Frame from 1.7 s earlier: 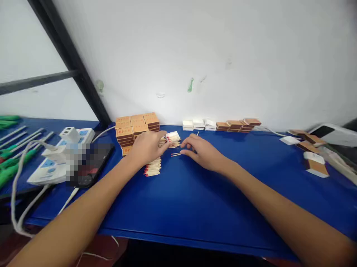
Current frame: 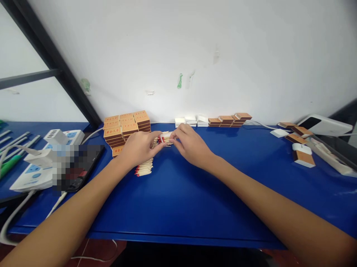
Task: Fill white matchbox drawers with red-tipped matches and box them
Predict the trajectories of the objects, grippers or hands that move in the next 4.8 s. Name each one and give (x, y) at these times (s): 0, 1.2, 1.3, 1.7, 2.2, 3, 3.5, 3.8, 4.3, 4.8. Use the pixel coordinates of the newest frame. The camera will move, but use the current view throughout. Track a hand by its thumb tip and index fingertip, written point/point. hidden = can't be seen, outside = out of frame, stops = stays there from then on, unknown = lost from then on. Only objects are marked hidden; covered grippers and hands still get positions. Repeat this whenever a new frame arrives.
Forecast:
white matchbox drawer: (166, 137) (165, 134) (165, 134) (165, 134) (172, 144) (163, 131) stops
few red-tipped matches: hidden (143, 179) (143, 179) (144, 180) (172, 141) hidden hidden hidden hidden hidden
left hand: (166, 143)/(162, 136) (163, 139)/(158, 133) (163, 139)/(158, 133) (163, 139)/(158, 134) (168, 149)/(167, 137) (160, 136)/(155, 130) (160, 138)/(156, 133) stops
right hand: (172, 139)/(171, 142) (147, 177)/(150, 177) (148, 178)/(151, 177) (147, 178)/(151, 177) (179, 140)/(179, 142) (170, 148)/(168, 149) (170, 150)/(171, 151) (167, 150)/(168, 151) (166, 149)/(163, 148) (169, 150)/(170, 151)

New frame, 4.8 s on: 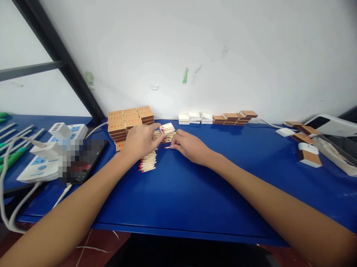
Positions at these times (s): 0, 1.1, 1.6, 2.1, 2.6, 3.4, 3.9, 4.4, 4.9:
white matchbox drawer: (167, 129) (175, 139) (176, 141) (177, 142) (169, 127) (167, 127) (167, 128) (169, 132) (178, 139)
few red-tipped matches: (168, 148) (174, 136) (176, 140) (176, 141) hidden hidden hidden hidden hidden
red-tipped match: hidden hidden hidden hidden hidden (173, 143) (170, 143) (179, 139) (176, 137)
left hand: (165, 135)/(159, 130) (173, 144)/(171, 139) (175, 147)/(171, 143) (176, 147)/(174, 143) (167, 133)/(163, 127) (165, 133)/(161, 128) (165, 134)/(161, 127) (168, 137)/(163, 133) (177, 145)/(175, 136)
right hand: (172, 146)/(173, 147) (179, 137)/(178, 139) (180, 141)/(181, 142) (179, 142)/(177, 143) (180, 137)/(177, 138) (177, 142)/(178, 144) (173, 142)/(173, 144) (183, 138)/(186, 138) (180, 136)/(181, 138)

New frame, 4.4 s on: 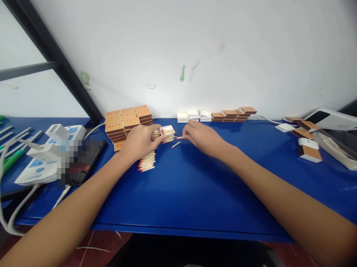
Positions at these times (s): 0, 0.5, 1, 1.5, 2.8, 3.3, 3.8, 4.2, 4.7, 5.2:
white matchbox drawer: (167, 131) (176, 138) (167, 125) (168, 126) (166, 128) (167, 130) (167, 132) (167, 132) (177, 141) (178, 141)
few red-tipped matches: (176, 145) (176, 145) (175, 146) (168, 144) (167, 144) (175, 146) (178, 145) (177, 145) (177, 137) (177, 139)
left hand: (166, 136)/(161, 132) (175, 143)/(173, 134) (166, 131)/(161, 124) (165, 132)/(162, 126) (163, 132)/(158, 128) (164, 135)/(159, 132) (164, 137)/(160, 132) (164, 137)/(161, 131) (174, 146)/(169, 140) (175, 146)/(174, 139)
right hand: (182, 136)/(184, 137) (179, 135)/(179, 137) (179, 144)/(180, 145) (170, 143)/(170, 143) (173, 141)/(172, 143) (182, 143)/(183, 145) (187, 141)/(188, 144) (183, 142)/(183, 143) (183, 134)/(182, 136) (181, 138)/(180, 138)

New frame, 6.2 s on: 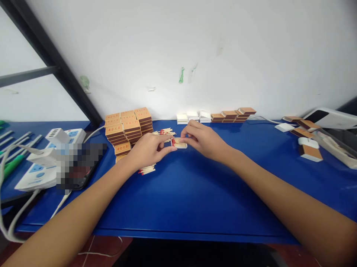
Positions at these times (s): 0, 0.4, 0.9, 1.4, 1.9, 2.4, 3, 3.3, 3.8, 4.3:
white matchbox drawer: (180, 143) (170, 130) (177, 141) (173, 135) (180, 149) (177, 139) stops
brown matchbox sleeve: (247, 111) (247, 111) (247, 111) (247, 111) (254, 105) (235, 104) (189, 139) (195, 140) (198, 141) (192, 139)
left hand: (176, 148)/(176, 141) (169, 137)/(165, 130) (173, 146)/(169, 142) (171, 140)/(168, 136) (178, 155)/(174, 148) (175, 146)/(169, 142) (172, 145)/(166, 140) (171, 145)/(166, 139) (172, 147)/(167, 141) (172, 147)/(166, 142)
right hand: (181, 140)/(183, 141) (181, 142)/(183, 143) (181, 139)/(183, 140) (198, 122)/(200, 125) (249, 103)/(255, 102) (223, 113)/(230, 105) (189, 148)/(184, 131) (198, 143)/(186, 136) (199, 148)/(188, 137) (191, 147)/(190, 140)

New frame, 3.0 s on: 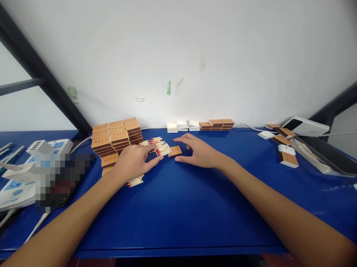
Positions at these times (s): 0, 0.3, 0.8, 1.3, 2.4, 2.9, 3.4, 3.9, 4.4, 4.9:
brown matchbox sleeve: (175, 151) (181, 152) (184, 153) (179, 151) (169, 153) (168, 157) (154, 146) (103, 162) (107, 159) (106, 159)
left hand: (160, 157)/(155, 151) (159, 156)/(155, 150) (160, 158)/(156, 152) (160, 158)/(155, 153) (168, 162)/(162, 149) (172, 169)/(164, 158) (149, 155)/(144, 143) (97, 166)/(94, 159) (97, 163)/(94, 158) (143, 134)/(142, 135)
right hand: (176, 159)/(173, 142) (186, 154)/(175, 147) (187, 159)/(177, 147) (179, 158)/(179, 150) (167, 154)/(162, 139) (165, 155)/(159, 139) (172, 146)/(166, 134) (172, 149)/(168, 145) (172, 152)/(170, 156) (176, 129)/(174, 129)

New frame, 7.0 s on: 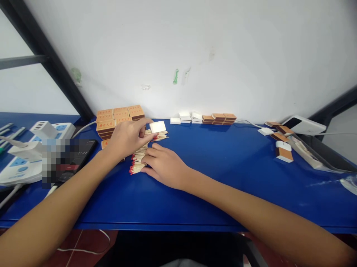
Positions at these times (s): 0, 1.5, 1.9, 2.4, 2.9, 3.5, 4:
white matchbox drawer: (158, 127) (168, 144) (173, 149) (171, 144) (163, 135) (165, 138) (165, 139)
small bunch of red-tipped matches: (138, 169) (179, 144) (174, 149) (173, 146) hidden hidden hidden
red-tipped match: hidden (169, 155) (169, 155) (169, 155) (170, 154) (175, 151) (176, 150)
left hand: (153, 134)/(151, 125) (164, 150)/(164, 140) (169, 155)/(170, 144) (167, 150)/(167, 140) (162, 141)/(160, 132) (162, 145)/(161, 134) (163, 145)/(162, 135)
right hand: (141, 171)/(144, 166) (185, 145)/(186, 148) (181, 150)/(180, 151) (182, 146)/(180, 146) (176, 152)/(177, 155) (181, 150)/(182, 153) (182, 150)/(182, 151)

